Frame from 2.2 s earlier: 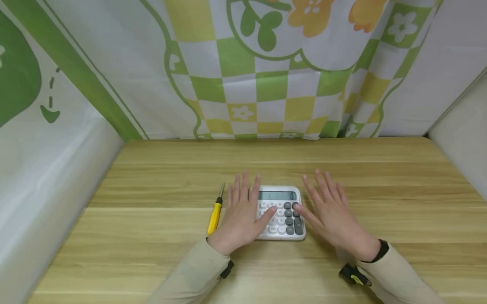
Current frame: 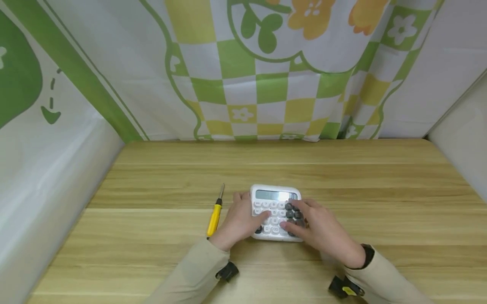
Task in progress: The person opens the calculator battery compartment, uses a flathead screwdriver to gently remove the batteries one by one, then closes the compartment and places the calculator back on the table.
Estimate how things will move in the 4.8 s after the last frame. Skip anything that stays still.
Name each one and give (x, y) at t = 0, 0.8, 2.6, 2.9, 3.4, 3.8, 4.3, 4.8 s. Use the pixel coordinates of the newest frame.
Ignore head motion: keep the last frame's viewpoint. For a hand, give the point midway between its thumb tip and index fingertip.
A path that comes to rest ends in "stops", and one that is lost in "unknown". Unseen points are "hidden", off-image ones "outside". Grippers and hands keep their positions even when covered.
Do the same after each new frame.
white calculator: (277, 213) (276, 210) (276, 204) (279, 203) (282, 202) (282, 204) stops
left hand: (256, 201) (248, 192) (269, 202) (271, 200) (267, 198) (263, 199) (259, 200) (255, 201)
right hand: (279, 212) (277, 203) (273, 201) (275, 199) (279, 197) (285, 196) (289, 194) (293, 195)

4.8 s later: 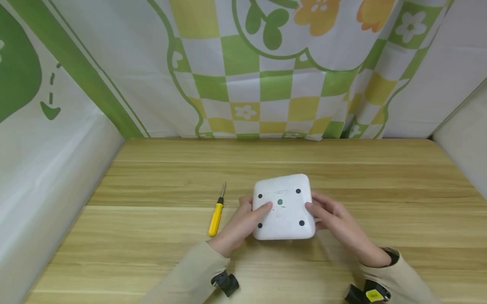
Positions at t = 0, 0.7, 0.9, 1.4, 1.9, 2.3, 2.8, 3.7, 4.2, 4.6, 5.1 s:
right hand: (296, 195) (298, 201) (298, 202) (294, 207) (292, 211) (293, 212) (293, 213) (293, 212) (293, 212) (292, 212) (291, 207)

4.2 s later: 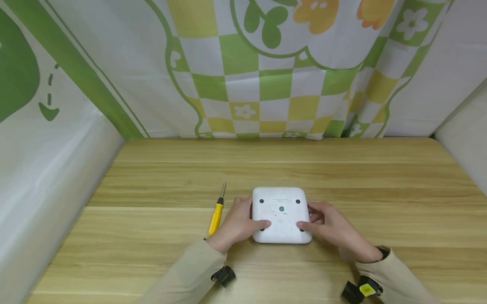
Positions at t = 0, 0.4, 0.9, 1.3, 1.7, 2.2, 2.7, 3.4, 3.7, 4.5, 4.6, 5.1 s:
white battery cover: (279, 195) (279, 195) (279, 195) (279, 195) (279, 195) (274, 195) (276, 192) (276, 189) (279, 188) (307, 185) (311, 185) (323, 186)
right hand: (293, 212) (292, 212) (291, 207) (280, 197) (273, 195) (272, 198) (271, 196) (272, 191) (274, 190) (304, 185) (307, 185) (318, 185)

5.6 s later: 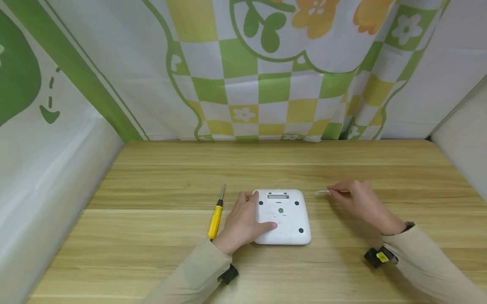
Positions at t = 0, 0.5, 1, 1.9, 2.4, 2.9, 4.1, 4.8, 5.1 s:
left hand: (259, 206) (259, 206) (259, 205) (259, 206) (259, 206) (259, 206) (250, 209) (222, 200) (215, 204)
right hand: (320, 190) (321, 194) (322, 197) (319, 196) (303, 202) (288, 218) (282, 221) stops

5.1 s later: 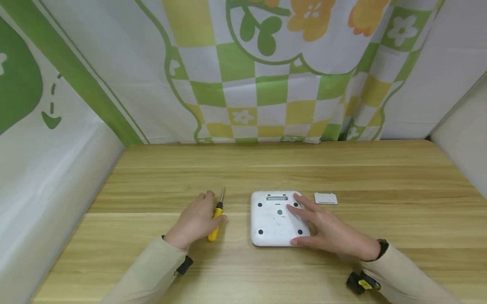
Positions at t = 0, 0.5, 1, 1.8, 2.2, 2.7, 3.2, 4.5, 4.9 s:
yellow-handled screwdriver: (218, 215) (218, 214) (220, 207) (237, 201) (239, 200) (242, 193) (252, 190) (239, 197) (237, 198)
left hand: (214, 206) (212, 209) (216, 204) (235, 201) (239, 200) (243, 195) (244, 190) (240, 198) (239, 199)

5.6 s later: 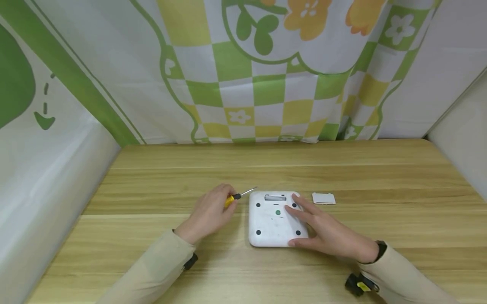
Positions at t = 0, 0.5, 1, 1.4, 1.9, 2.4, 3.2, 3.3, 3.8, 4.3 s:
yellow-handled screwdriver: (230, 200) (223, 208) (217, 213) (212, 215) (207, 215) stops
left hand: (230, 199) (221, 204) (214, 207) (210, 207) (205, 208) (206, 208) (216, 202) (223, 201) (243, 205) (256, 210)

